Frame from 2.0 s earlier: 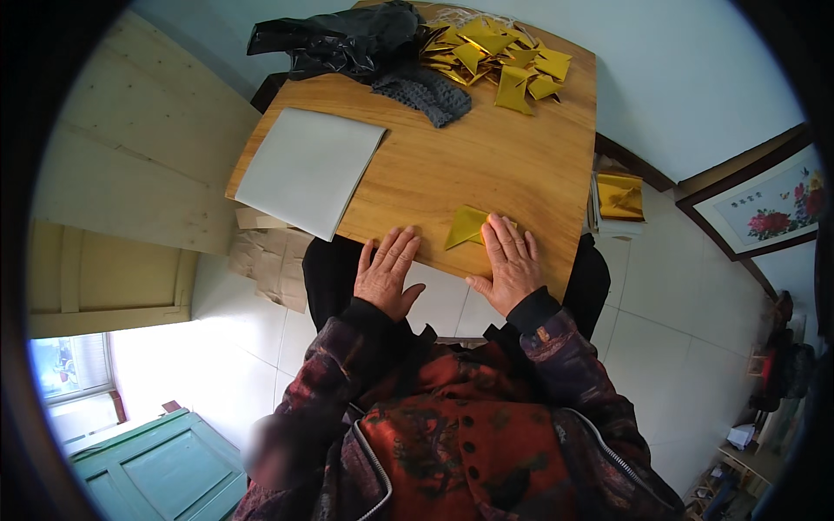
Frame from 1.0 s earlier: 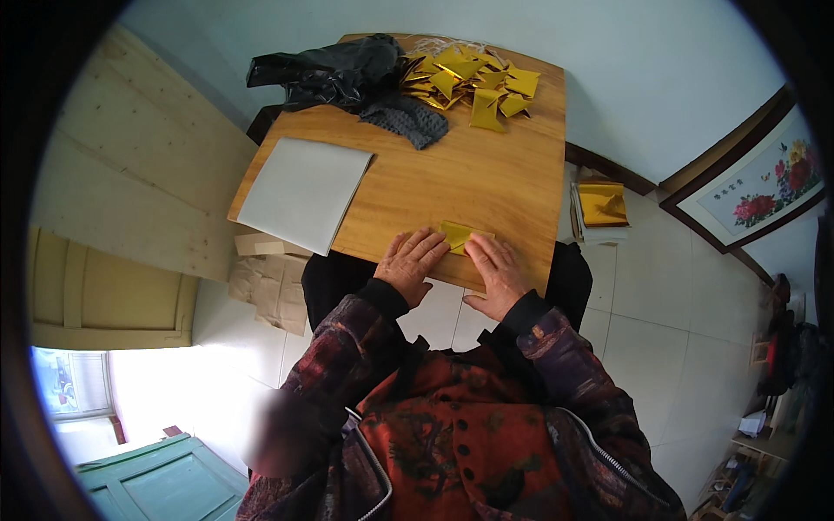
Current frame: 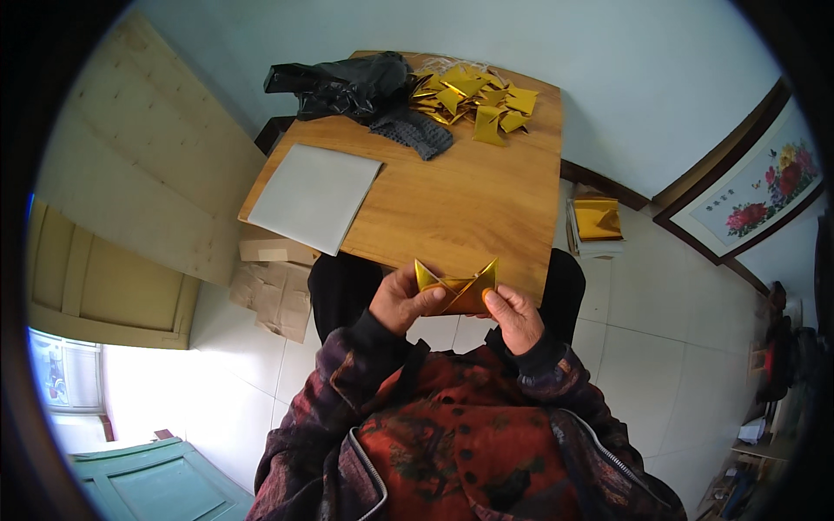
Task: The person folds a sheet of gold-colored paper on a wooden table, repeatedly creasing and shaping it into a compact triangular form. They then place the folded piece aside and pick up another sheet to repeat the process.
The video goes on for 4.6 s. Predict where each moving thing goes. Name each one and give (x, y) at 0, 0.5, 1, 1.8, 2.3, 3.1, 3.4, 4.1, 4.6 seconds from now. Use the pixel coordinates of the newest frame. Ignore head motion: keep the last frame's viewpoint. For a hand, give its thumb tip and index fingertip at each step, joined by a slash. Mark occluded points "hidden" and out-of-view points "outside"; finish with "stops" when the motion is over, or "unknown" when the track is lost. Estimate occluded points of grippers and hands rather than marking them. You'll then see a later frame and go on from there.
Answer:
folded gold paper ingot: (456, 293) (458, 311) (458, 308) (449, 298) (454, 307) (444, 323) (446, 315) stops
left hand: (441, 294)/(444, 274) (442, 303)/(451, 297) (434, 296)/(445, 296) (438, 308)/(442, 305) (441, 315)/(443, 314) (412, 291)/(427, 303) (424, 296)/(437, 300) (431, 313)/(439, 316) (432, 320)/(435, 323)
right hand: (488, 293)/(480, 310) (492, 294)/(499, 311) (479, 305)/(481, 314) (476, 305)/(470, 307) (479, 304)/(472, 304) (460, 331)/(453, 327) (464, 323)/(457, 318) (465, 317)/(458, 313) (471, 312)/(461, 314)

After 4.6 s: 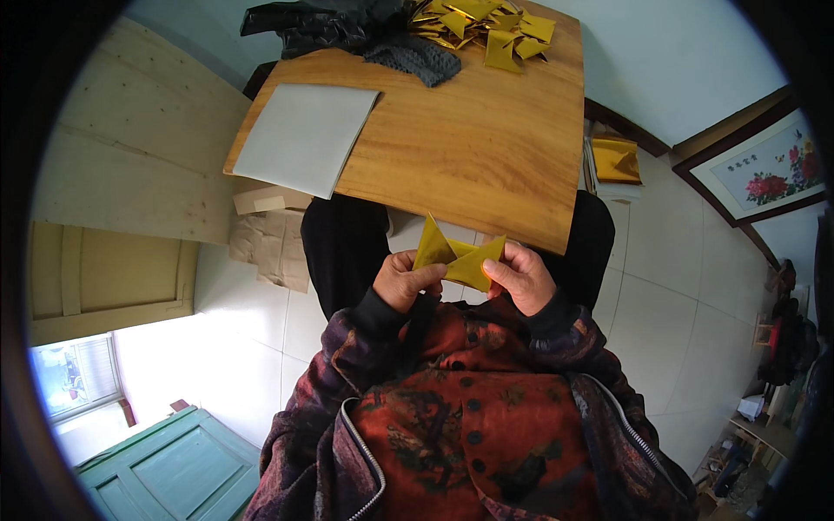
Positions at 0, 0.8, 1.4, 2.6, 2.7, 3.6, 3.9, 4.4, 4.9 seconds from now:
folded gold paper ingot: (457, 260) (474, 252) (507, 6) (470, 8) stops
gold foil sheet with white back: (305, 137) (305, 137) (305, 137) (305, 137) (305, 139) (304, 138) (307, 137) (433, 151) (491, 171)
left hand: (443, 269)/(446, 272) (449, 261)/(457, 247) (433, 201)/(433, 197) (302, 194)/(289, 187) (308, 194)/(294, 187) (314, 195)/(296, 184) (323, 194)/(294, 182) (412, 231)/(395, 186) (419, 221)/(433, 190)
right hand: (487, 260)/(476, 261) (494, 260)/(491, 253) (526, 33)/(527, 22) (340, 207)/(330, 177) (339, 202)/(332, 177) (336, 178)/(337, 171) (336, 177)/(341, 170) (485, 217)/(490, 212) (528, 245)/(536, 249)

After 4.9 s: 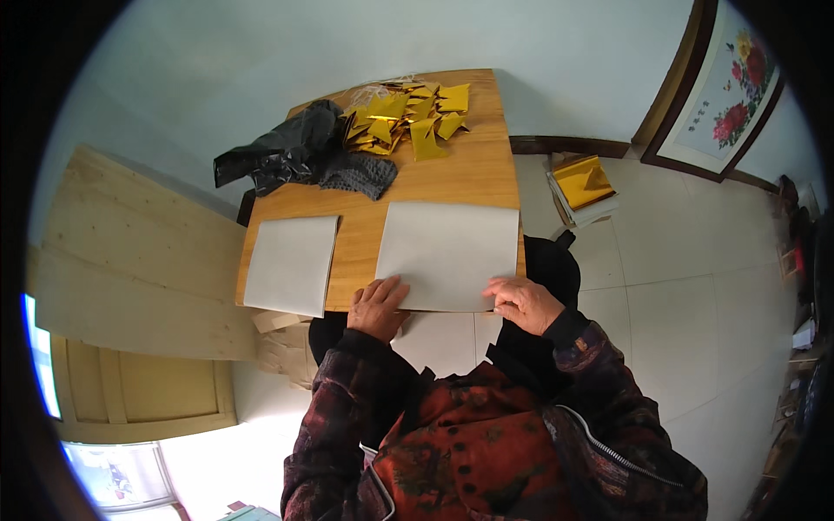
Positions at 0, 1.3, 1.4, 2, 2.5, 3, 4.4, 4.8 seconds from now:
left hand: (403, 315)/(406, 287) (379, 282)/(372, 263) (378, 284)/(360, 262) (376, 291)/(360, 261) (375, 291)/(359, 264) (373, 295)/(359, 266) (375, 294)/(366, 272) (375, 297)/(368, 276)
right hand: (497, 309)/(506, 309) (508, 252)/(517, 260) (507, 253)/(512, 247) (507, 248)/(506, 240) (506, 250)/(505, 235) (507, 252)/(505, 236) (506, 250)/(503, 229) (507, 254)/(502, 225)

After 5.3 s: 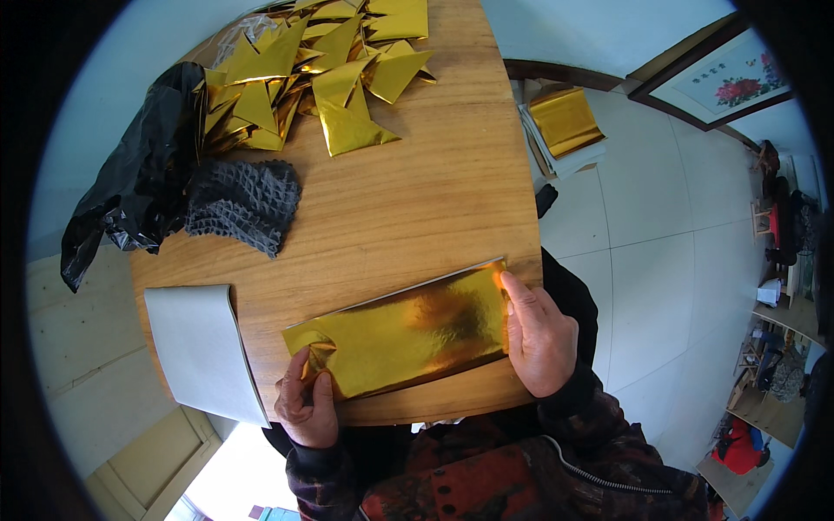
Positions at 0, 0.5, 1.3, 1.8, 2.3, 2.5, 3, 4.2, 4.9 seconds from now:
gold foil sheet with white back: (397, 331) (398, 331) (408, 323) (409, 317) (408, 316) (407, 313) (409, 302) (405, 309) (405, 312)
left hand: (323, 376)/(303, 351) (324, 378)/(304, 352) (338, 362)/(321, 335) (332, 355)/(321, 330) (331, 352)/(323, 329) (332, 352)/(323, 329) (367, 335)/(352, 304) (460, 356)/(451, 306) (505, 384)/(509, 326)
right hand: (512, 310)/(507, 271) (512, 309)/(508, 269) (507, 310)/(514, 263) (501, 306)/(512, 260) (496, 316)/(511, 255) (492, 319)/(509, 251) (486, 311)/(503, 247) (523, 282)/(499, 249) (523, 280)/(500, 246)

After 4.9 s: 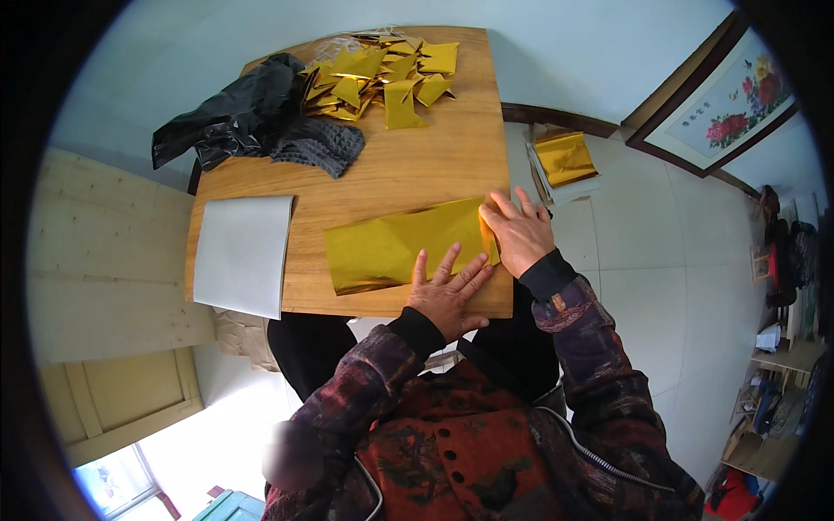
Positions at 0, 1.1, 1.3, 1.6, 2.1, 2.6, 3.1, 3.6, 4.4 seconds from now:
left hand: (487, 325)/(491, 267) (501, 313)/(501, 261) (499, 320)/(500, 267) (476, 329)/(493, 295) (468, 329)/(483, 301) (468, 328)/(483, 301) (487, 251)/(476, 225) (454, 251)/(419, 218) (396, 292)/(379, 255)
right hand: (504, 235)/(488, 208) (499, 237)/(488, 208) (483, 236)/(488, 207) (465, 242)/(488, 205) (464, 248)/(494, 207) (460, 242)/(455, 213) (450, 258)/(440, 217) (451, 259)/(443, 218) (444, 270)/(439, 219)

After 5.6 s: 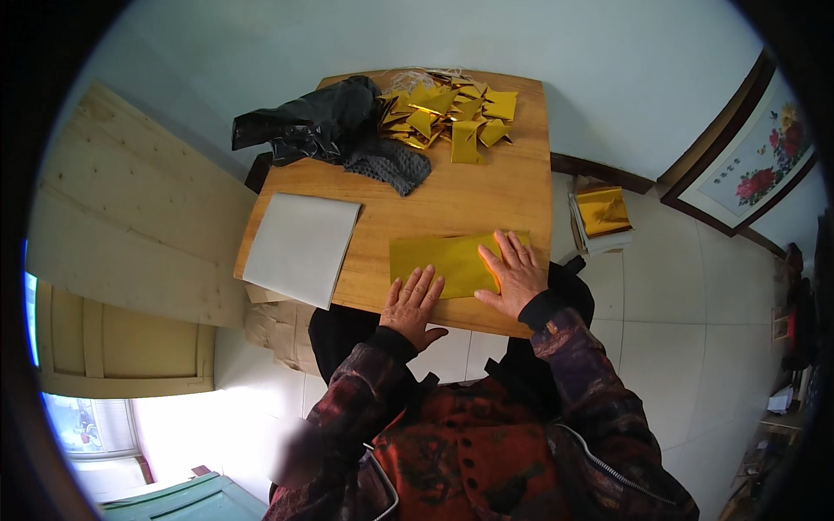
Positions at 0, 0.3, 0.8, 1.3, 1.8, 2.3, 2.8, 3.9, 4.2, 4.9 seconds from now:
gold foil sheet with white back: (460, 266) (461, 267) (462, 274) (459, 276) (462, 274) (459, 279) (456, 287) (458, 299) (456, 310) (447, 347)
left hand: (445, 333)/(440, 278) (440, 333)/(439, 283) (466, 345)/(462, 294) (441, 342)/(438, 302) (406, 321)/(412, 298) (414, 322)/(416, 286) (390, 313)/(400, 299) (393, 345)/(406, 331) (399, 350)/(380, 314) (369, 317)/(381, 318)

